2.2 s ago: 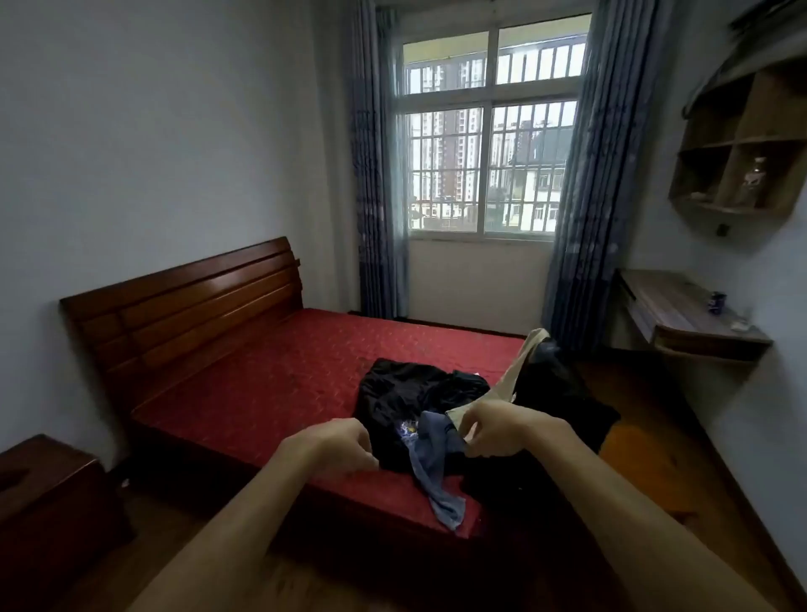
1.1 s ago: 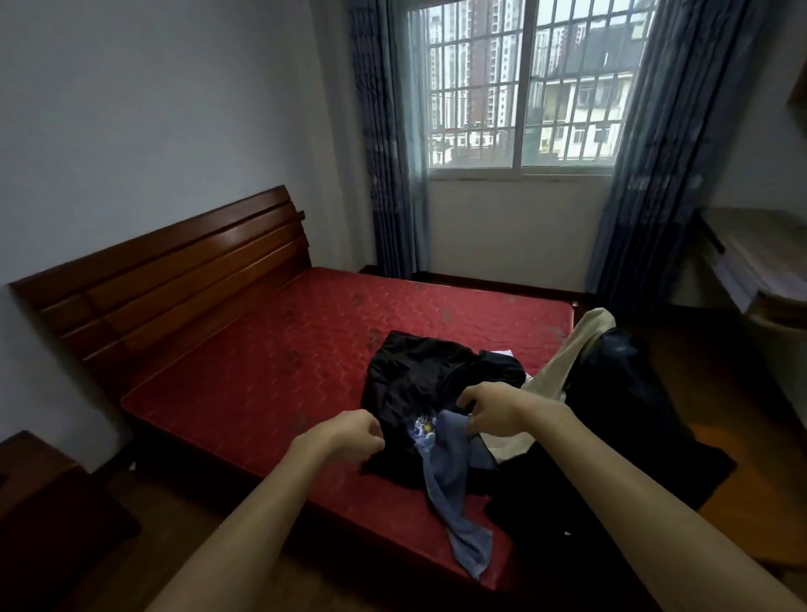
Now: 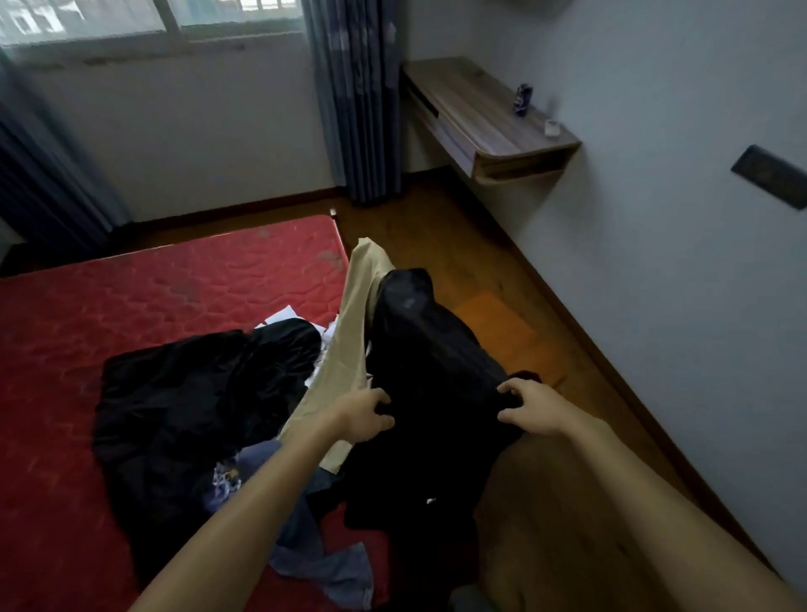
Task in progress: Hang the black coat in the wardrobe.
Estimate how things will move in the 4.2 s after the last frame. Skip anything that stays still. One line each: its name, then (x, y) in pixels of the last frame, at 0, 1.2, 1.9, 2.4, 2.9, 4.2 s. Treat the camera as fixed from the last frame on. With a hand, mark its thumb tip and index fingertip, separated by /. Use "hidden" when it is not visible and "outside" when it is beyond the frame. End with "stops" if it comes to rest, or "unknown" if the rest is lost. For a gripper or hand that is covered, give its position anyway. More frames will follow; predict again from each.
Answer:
black coat: (435, 397) (462, 385) (408, 309) (392, 347) (270, 337) (203, 342)
left hand: (392, 419)/(384, 400) (464, 330)/(468, 339) (284, 185)/(290, 187) (424, 260)/(359, 148) (196, 136)/(180, 137) outside/(37, 298)
right hand: (498, 414)/(500, 388) (489, 310)/(474, 292) (462, 262)/(473, 258) (364, 181)/(363, 161) (330, 413)/(334, 347) (198, 154)/(137, 103)

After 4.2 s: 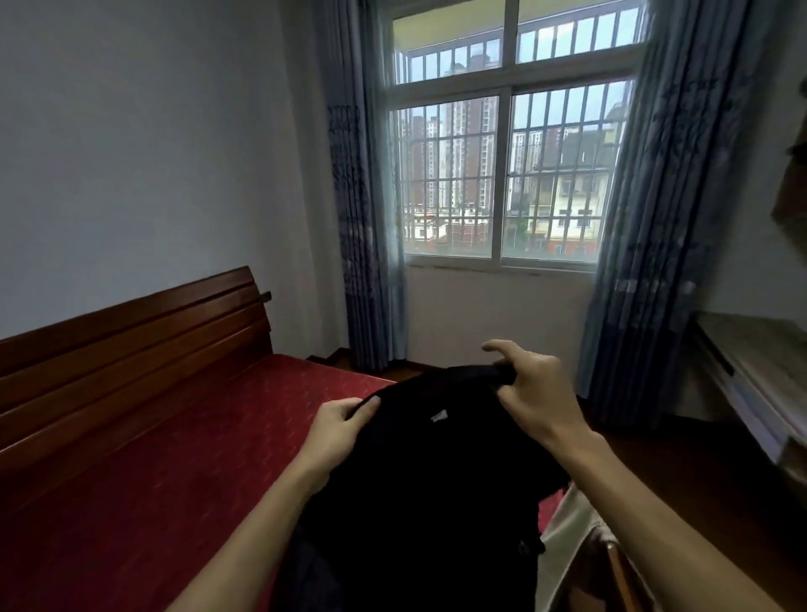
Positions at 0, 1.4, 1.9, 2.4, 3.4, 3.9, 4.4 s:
black coat: (429, 498) (399, 483) (339, 547) outside hidden hidden hidden
left hand: (378, 400)/(381, 427) (321, 430)/(317, 427) (216, 344)/(220, 356) outside unknown
right hand: (501, 385)/(483, 350) (462, 343)/(451, 331) (405, 415)/(427, 430) (236, 554)/(243, 549) unknown

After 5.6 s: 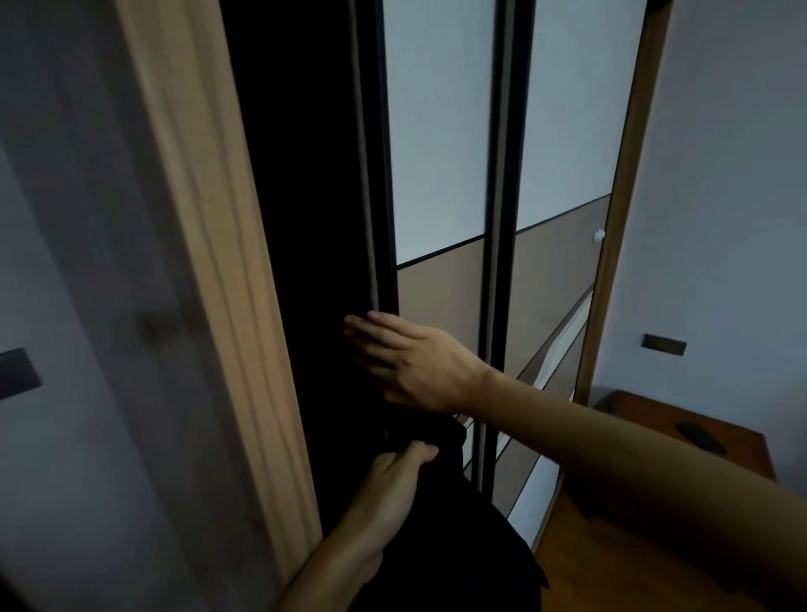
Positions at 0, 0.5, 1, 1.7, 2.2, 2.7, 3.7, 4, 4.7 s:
black coat: (456, 543) (455, 528) (493, 434) (503, 371) (436, 328) (362, 214) (371, 256) (418, 306) (561, 452)
purple wire hanger: hidden hidden hidden hidden outside outside outside (350, 121) (499, 279)
white and taupe sliding wardrobe door: (439, 288) (494, 271) (530, 250) (570, 264) stops
left hand: (431, 448)/(447, 473) (423, 414)/(436, 428) (462, 357)/(460, 378) (471, 319)/(471, 338) (394, 278)/(410, 290) (298, 109)/(327, 134) (313, 131)/(318, 161) (365, 197)/(373, 216) (534, 318)/(546, 341)
right hand: (377, 380)/(356, 343) (446, 333)/(429, 304) (495, 302)/(482, 278) (496, 281)/(490, 267) (432, 138)/(406, 171) outside (399, 16)/(367, 23) (463, 178)/(431, 177) (647, 357)/(611, 362)

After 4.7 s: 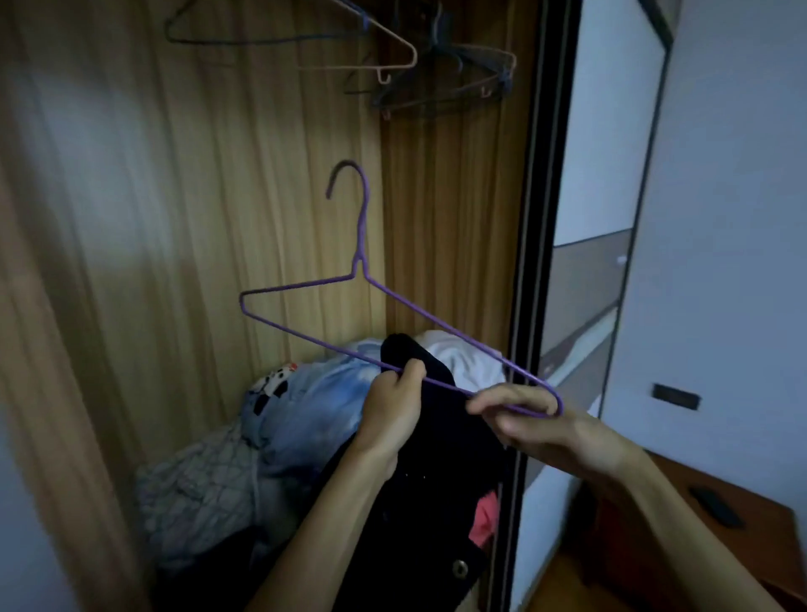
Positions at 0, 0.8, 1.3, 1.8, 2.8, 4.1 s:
black coat: (422, 505) outside outside outside outside outside
purple wire hanger: (378, 322) outside hidden outside outside outside
left hand: (417, 363)/(431, 386) (672, 579)/(641, 596) outside outside outside (802, 587)/(702, 592)
right hand: (495, 412)/(465, 414) outside outside outside outside outside

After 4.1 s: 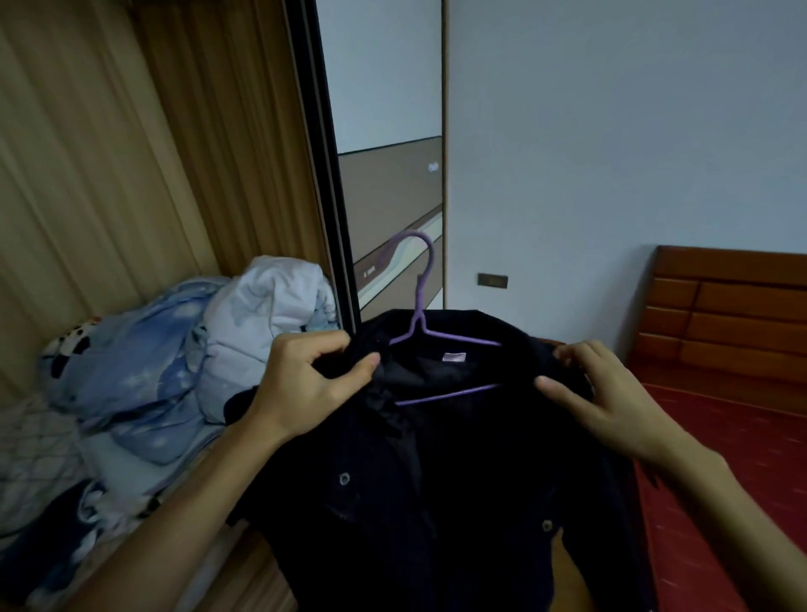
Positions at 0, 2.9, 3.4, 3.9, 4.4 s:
black coat: (441, 480) hidden outside outside outside
purple wire hanger: (426, 353) hidden hidden outside hidden

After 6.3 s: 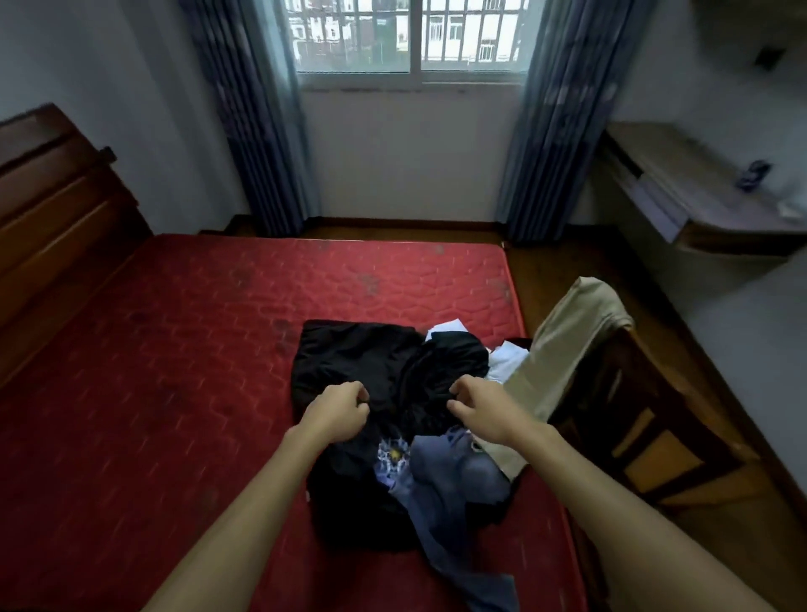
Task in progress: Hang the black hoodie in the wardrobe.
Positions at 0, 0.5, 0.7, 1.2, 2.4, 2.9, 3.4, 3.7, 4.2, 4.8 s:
black hoodie with flower print: (359, 410) (359, 410) (359, 410) (359, 410) (372, 383) (417, 388) (424, 391) (404, 332) (374, 300) (455, 273)
khaki trousers: (561, 353) (561, 353) (561, 353) (564, 332) (577, 329) stops
left hand: (365, 403)/(367, 398) (497, 389)/(496, 385) (477, 412)/(473, 406) (440, 421)/(434, 418) (395, 390)/(398, 388) (421, 337)/(422, 346) (398, 300)/(400, 297) (377, 245)/(380, 223) (394, 163)/(395, 133) (375, 227)/(367, 173)
right hand: (449, 401)/(454, 393) (576, 399)/(578, 405) (548, 427)/(549, 435) (477, 405)/(476, 400) (398, 367)/(402, 398) (440, 366)/(435, 353) (422, 333)/(413, 325) (455, 275)/(458, 267) (434, 278)/(429, 290) (439, 171)/(436, 175)

